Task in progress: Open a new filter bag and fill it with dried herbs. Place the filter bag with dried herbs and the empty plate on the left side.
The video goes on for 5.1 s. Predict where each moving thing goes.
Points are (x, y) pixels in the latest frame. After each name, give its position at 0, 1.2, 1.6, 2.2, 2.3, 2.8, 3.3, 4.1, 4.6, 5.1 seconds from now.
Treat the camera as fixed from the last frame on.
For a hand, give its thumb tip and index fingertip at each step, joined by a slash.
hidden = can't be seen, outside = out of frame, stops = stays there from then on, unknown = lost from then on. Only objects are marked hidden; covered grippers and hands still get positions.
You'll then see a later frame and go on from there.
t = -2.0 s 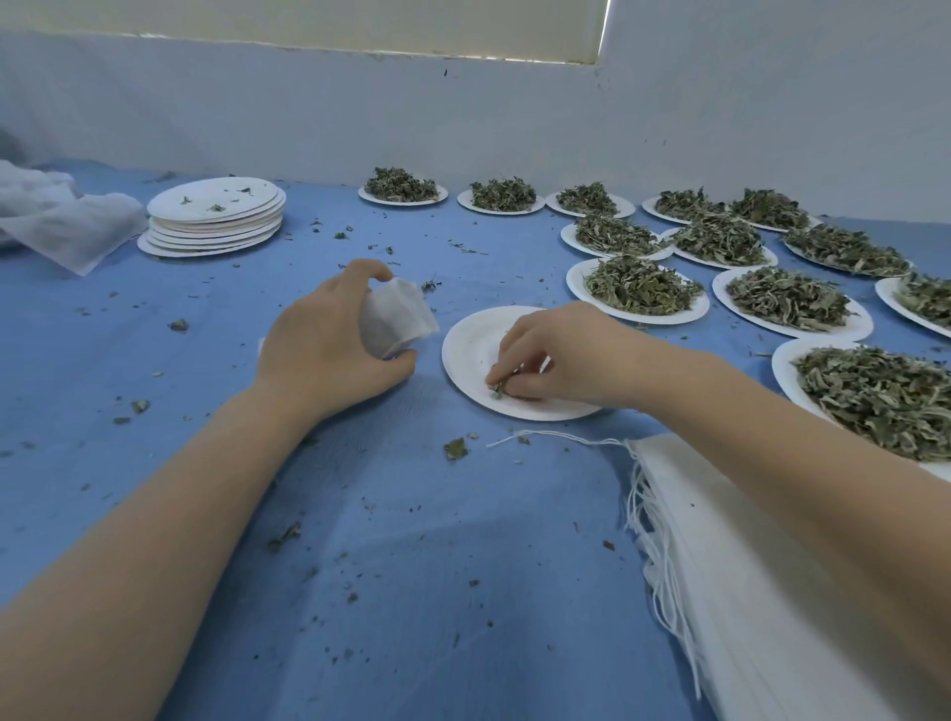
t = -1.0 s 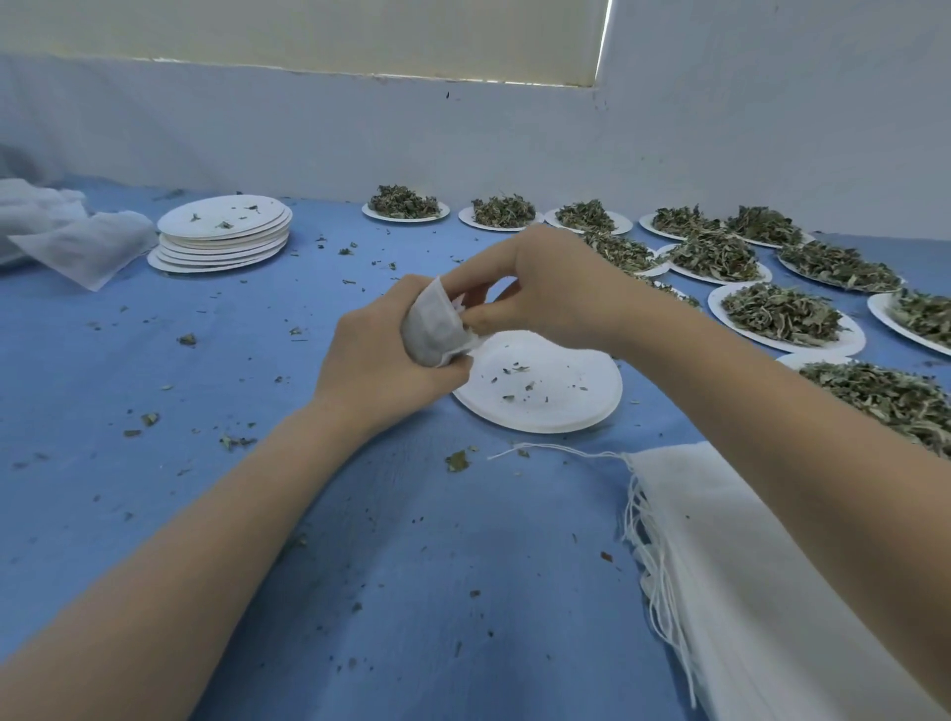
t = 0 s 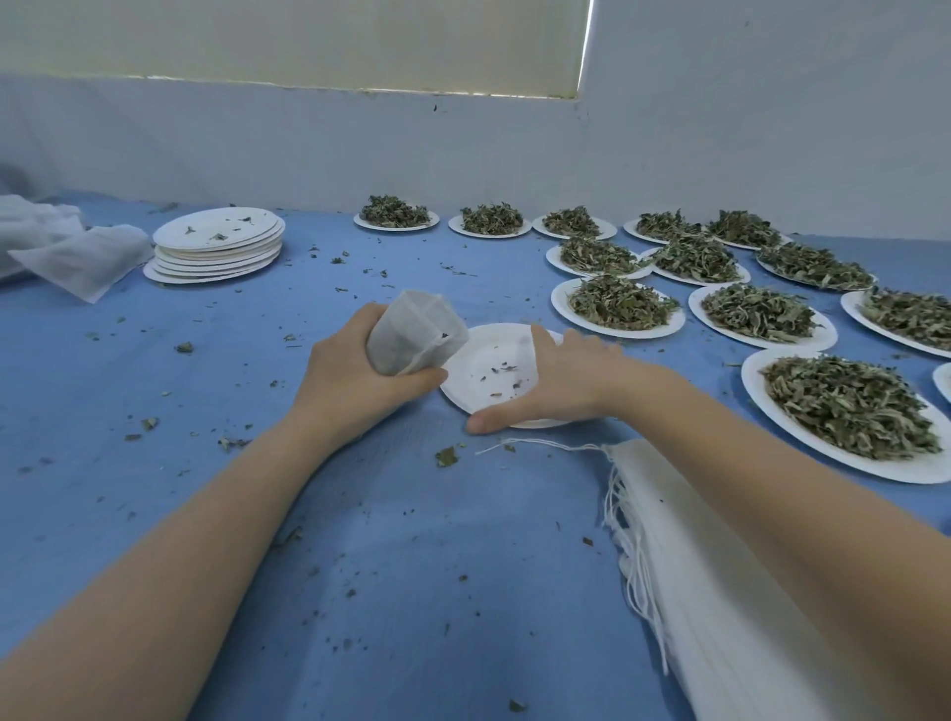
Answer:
white filter bag: (404, 339) (131, 241) (109, 232) (91, 246) stops
white paper plate: (513, 375) (203, 202) (203, 221) (220, 225) stops
white paper plate with herbs: (395, 220) (395, 220) (395, 220) (395, 220) (395, 220) (394, 215) (389, 197) (473, 357) (517, 379) (541, 396)
white filter bag: (728, 572) (728, 572) (728, 572) (728, 572) (728, 572) (728, 572) (728, 572) (728, 572) (728, 572) (787, 585)
heap of dried herbs: (392, 213) (392, 213) (392, 213) (392, 213) (392, 213) (392, 208) (386, 189) (476, 346) (529, 368) (568, 391)
left hand: (447, 369)/(415, 329) (135, 229)/(81, 217) (126, 232)/(58, 189) (342, 211)/(349, 212) (361, 228)/(364, 224) (354, 218)/(354, 218) (360, 224)/(338, 205) (407, 398)/(360, 346) (460, 380)/(460, 301) (680, 446)/(662, 421)
right hand: (466, 426)/(522, 326) (147, 230)/(240, 195) (164, 229)/(223, 203) (348, 222)/(386, 204) (370, 232)/(408, 230) (380, 230)/(428, 226) (372, 214)/(433, 198) (452, 402)/(554, 320) (489, 399)/(540, 342) (712, 432)/(692, 424)

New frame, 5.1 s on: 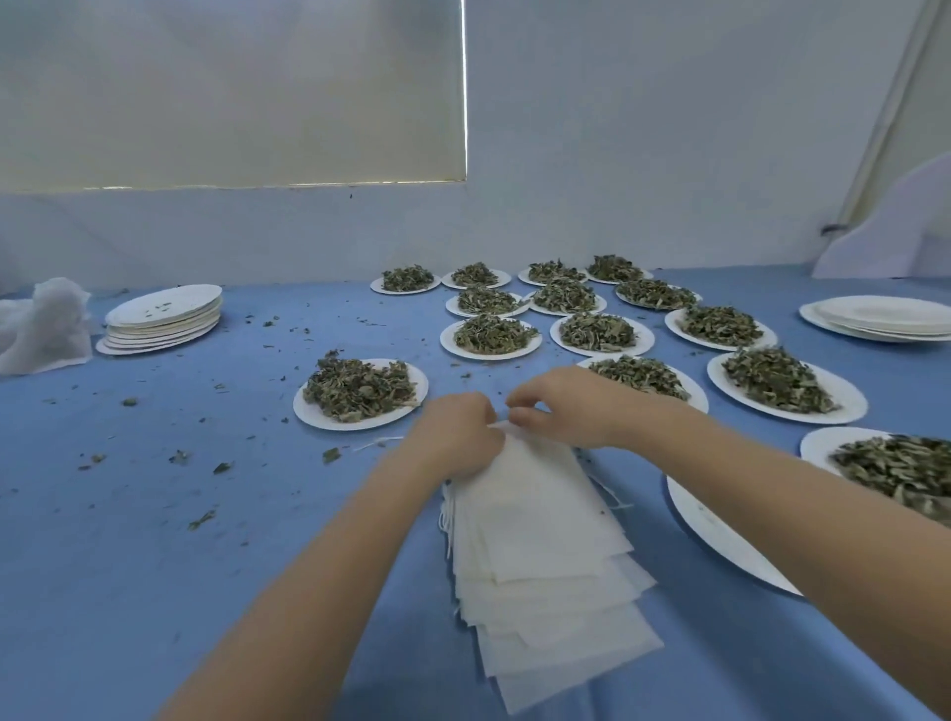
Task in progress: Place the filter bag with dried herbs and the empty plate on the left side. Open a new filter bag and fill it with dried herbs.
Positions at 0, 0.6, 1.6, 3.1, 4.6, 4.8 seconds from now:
white filter bag: (535, 498) (498, 440) (483, 389) (245, 337) (279, 376) (286, 374)
left hand: (493, 425)/(492, 412) (486, 352)/(491, 350) (468, 298)/(471, 301) (317, 353)/(323, 311) (299, 391)/(298, 343) (307, 388)/(303, 344)
right hand: (508, 412)/(509, 412) (509, 363)/(515, 362) (478, 334)/(508, 349) (328, 268)/(278, 310) (347, 346)/(341, 342) (331, 348)/(321, 343)

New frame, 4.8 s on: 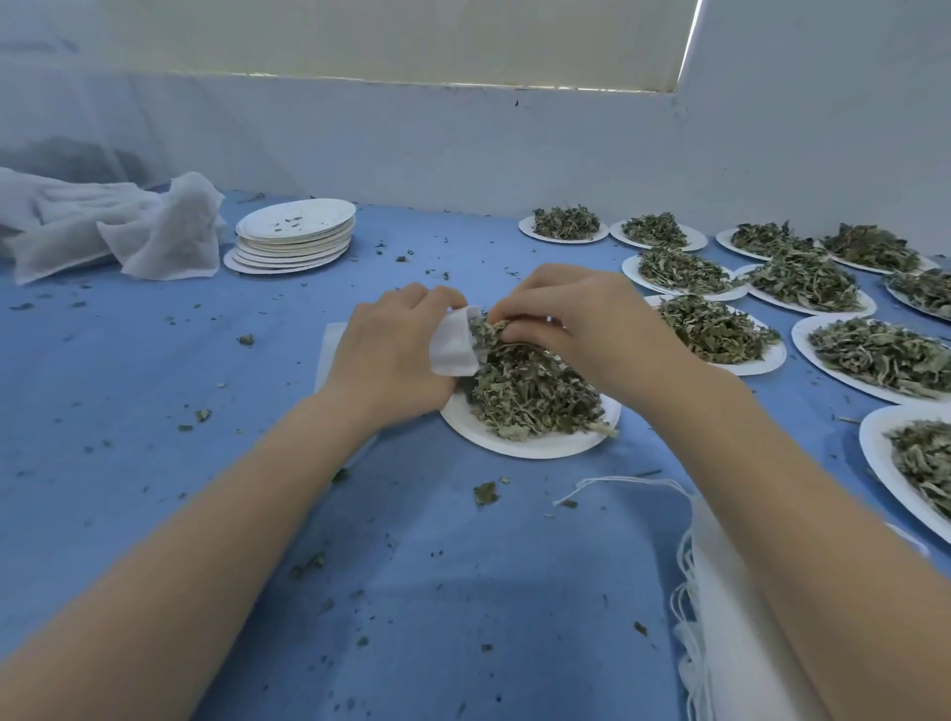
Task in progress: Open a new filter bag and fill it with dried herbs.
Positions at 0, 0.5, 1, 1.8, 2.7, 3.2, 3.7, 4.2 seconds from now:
white filter bag: (431, 346) (441, 332) (444, 329) (463, 337) (421, 367) (440, 368) (433, 360) (455, 367)
left hand: (452, 368)/(455, 305) (466, 342)/(456, 292) (465, 340)/(454, 288) (490, 354)/(475, 296) (410, 381)/(416, 331) (444, 389)/(441, 324) (465, 374)/(439, 317) (487, 382)/(454, 316)
right hand: (502, 326)/(486, 314) (497, 306)/(506, 279) (498, 316)/(497, 290) (484, 339)/(461, 311) (506, 375)/(487, 360) (478, 356)/(467, 331) (465, 356)/(431, 354) (480, 349)/(485, 312)

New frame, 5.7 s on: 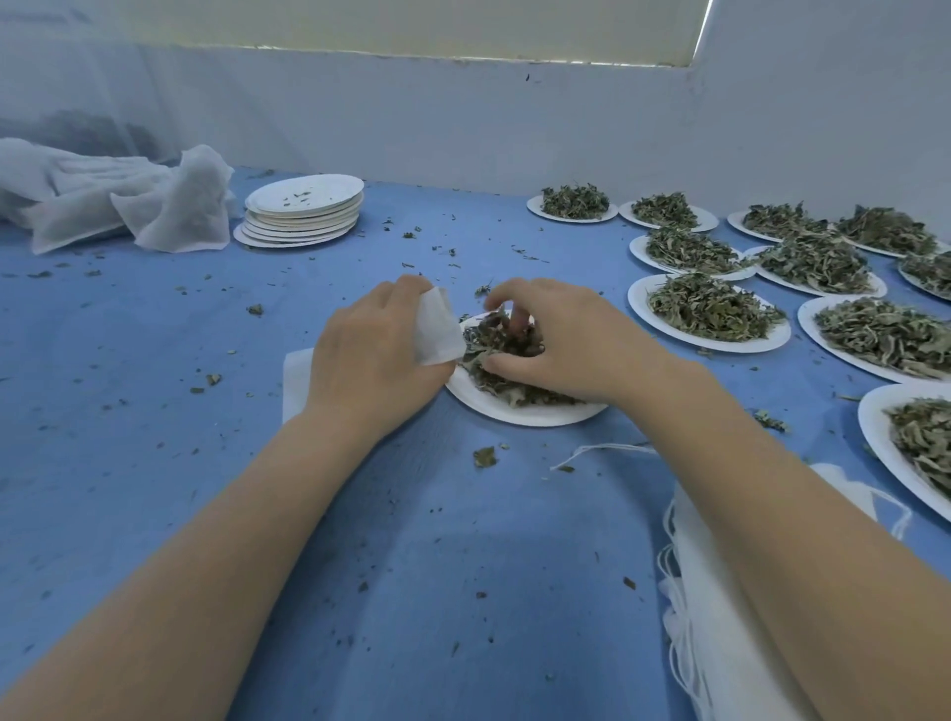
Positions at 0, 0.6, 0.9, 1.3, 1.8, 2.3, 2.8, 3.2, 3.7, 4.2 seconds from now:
white filter bag: (429, 333) (430, 338) (432, 338) (447, 340) (445, 328) (432, 339) (433, 341) (452, 339) (459, 338) (458, 328)
left hand: (441, 337)/(424, 284) (446, 345)/(430, 298) (447, 341)/(430, 298) (470, 347)/(447, 295) (473, 337)/(443, 285) (448, 339)/(434, 304) (442, 354)/(434, 306) (463, 355)/(447, 296) (481, 343)/(461, 286) (486, 342)/(463, 277)
right hand: (482, 354)/(478, 306) (485, 331)/(474, 326) (511, 288)/(492, 271) (477, 329)/(452, 320) (473, 324)/(442, 302) (483, 376)/(464, 347) (486, 315)/(477, 306) (471, 325)/(449, 308) (476, 329)/(463, 294) (473, 322)/(467, 319)

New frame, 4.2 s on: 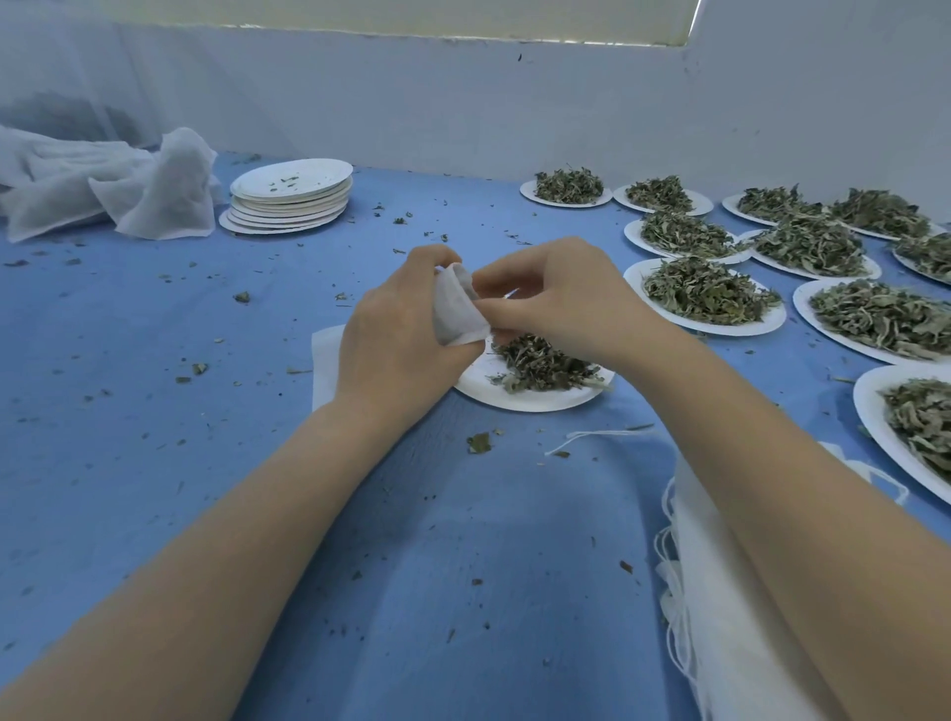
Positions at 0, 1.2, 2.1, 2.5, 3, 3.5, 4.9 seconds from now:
left hand: (480, 327)/(455, 260) (496, 324)/(452, 244) (432, 338)/(426, 265) (427, 347)/(416, 287) (429, 348)/(414, 291) (434, 346)/(426, 290) (426, 336)/(412, 272)
right hand: (466, 306)/(459, 303) (466, 304)/(425, 295) (501, 270)/(497, 271) (498, 360)/(494, 315) (552, 323)/(535, 318) (493, 300)/(469, 287) (487, 345)/(483, 342)

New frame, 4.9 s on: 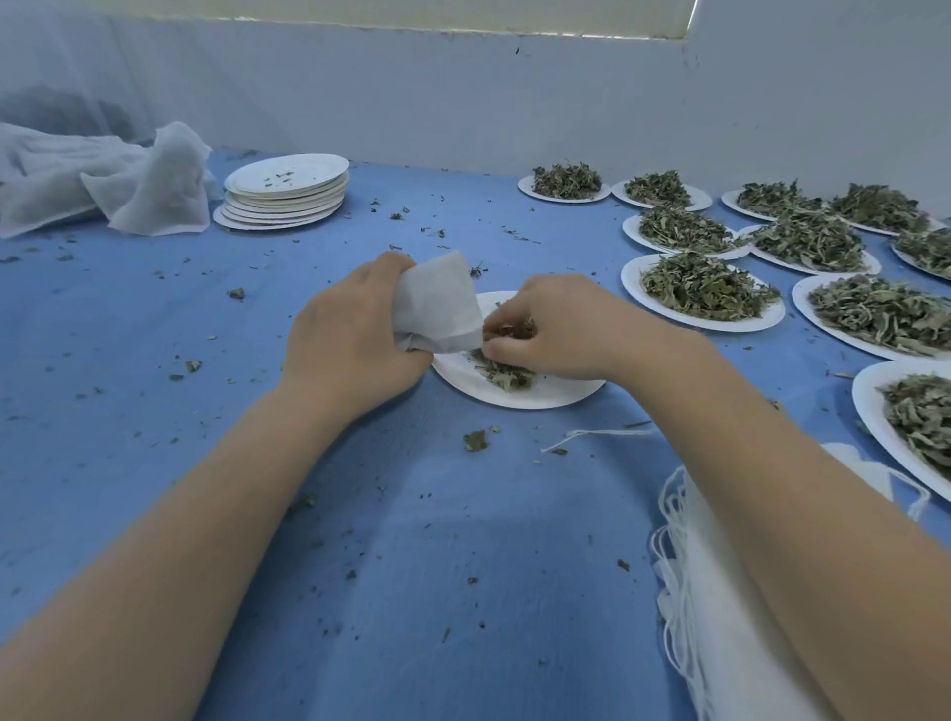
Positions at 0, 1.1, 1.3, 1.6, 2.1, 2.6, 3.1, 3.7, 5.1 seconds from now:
heap of dried herbs: (507, 361) (507, 361) (507, 361) (507, 361) (507, 361) (495, 356) (535, 329) (535, 329) (510, 310)
left hand: (422, 332)/(408, 267) (431, 345)/(424, 273) (442, 340)/(429, 274) (439, 340)/(430, 273) (412, 333)/(397, 265) (413, 333)/(396, 268) (415, 338)/(402, 276) (442, 334)/(426, 272) (427, 337)/(411, 285)
right hand: (484, 342)/(480, 338) (482, 281)/(470, 289) (470, 290)/(438, 275) (480, 295)/(454, 293) (502, 329)/(466, 335) (494, 361)/(466, 343) (520, 272)/(520, 282) (464, 286)/(463, 253) (521, 285)/(517, 296)

